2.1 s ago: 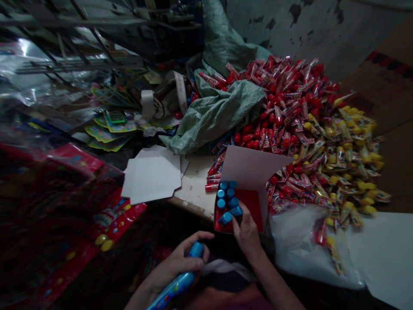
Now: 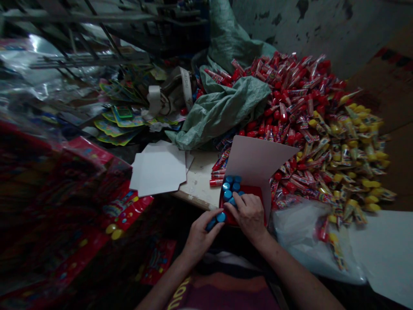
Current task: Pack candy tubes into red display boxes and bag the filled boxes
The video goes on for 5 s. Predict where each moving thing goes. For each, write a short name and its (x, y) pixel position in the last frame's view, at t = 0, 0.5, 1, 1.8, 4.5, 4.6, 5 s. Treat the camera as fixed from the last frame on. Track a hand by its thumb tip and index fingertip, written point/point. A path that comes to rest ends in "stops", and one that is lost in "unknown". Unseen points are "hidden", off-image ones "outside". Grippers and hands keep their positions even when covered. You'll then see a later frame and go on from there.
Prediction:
red display box with white lid: (249, 184) (249, 184) (249, 184) (249, 183) (220, 182) (220, 182) (220, 178)
blue candy tube: (234, 201) (239, 203) (242, 204) (242, 204) (242, 204) (242, 204) hidden
blue candy tube: (216, 221) (211, 229) (228, 233) (239, 213) (211, 204) (211, 204) hidden
red candy tube: hidden hidden hidden hidden (249, 179) (236, 181) hidden
left hand: (222, 223)/(224, 210) (211, 206)/(215, 195) (222, 206)/(226, 196) (227, 217)/(231, 206) (208, 175)/(202, 167) unknown
right hand: (227, 203)/(232, 194) (240, 207)/(239, 190) (232, 229)/(229, 216) (246, 218)/(240, 209) (252, 181)/(251, 175) (241, 181)/(240, 176) (222, 175)/(217, 175)

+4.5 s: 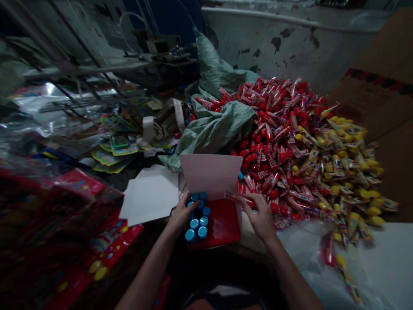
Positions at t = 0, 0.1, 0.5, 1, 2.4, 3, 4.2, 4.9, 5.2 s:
red candy tube: (241, 200) (228, 203) hidden hidden hidden hidden hidden hidden hidden
right hand: (244, 202)/(243, 196) (233, 203)/(231, 197) (215, 198)/(210, 198) (216, 199)/(210, 195) (219, 195)/(218, 191) (243, 196)/(241, 192) unknown

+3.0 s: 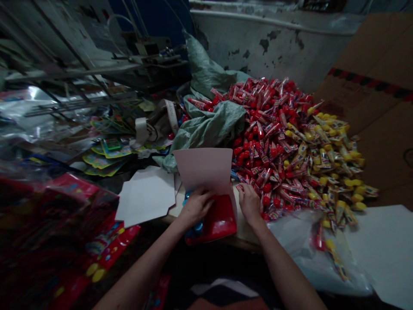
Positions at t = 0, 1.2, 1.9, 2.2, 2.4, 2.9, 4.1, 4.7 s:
red candy tube: hidden hidden (245, 184) (244, 191) (236, 198) hidden hidden hidden
left hand: (212, 199)/(217, 195) (201, 203)/(209, 193) (207, 203)/(209, 200) (206, 203)/(215, 195) (206, 202)/(216, 196) (206, 204)/(214, 195) (223, 201)/(231, 197) (235, 196)/(236, 189)

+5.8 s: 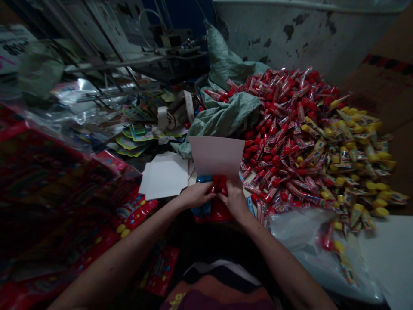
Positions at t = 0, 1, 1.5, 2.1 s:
right hand: (219, 194)/(223, 187) (255, 194)/(251, 190) (259, 196)/(259, 195) (259, 191)/(262, 182)

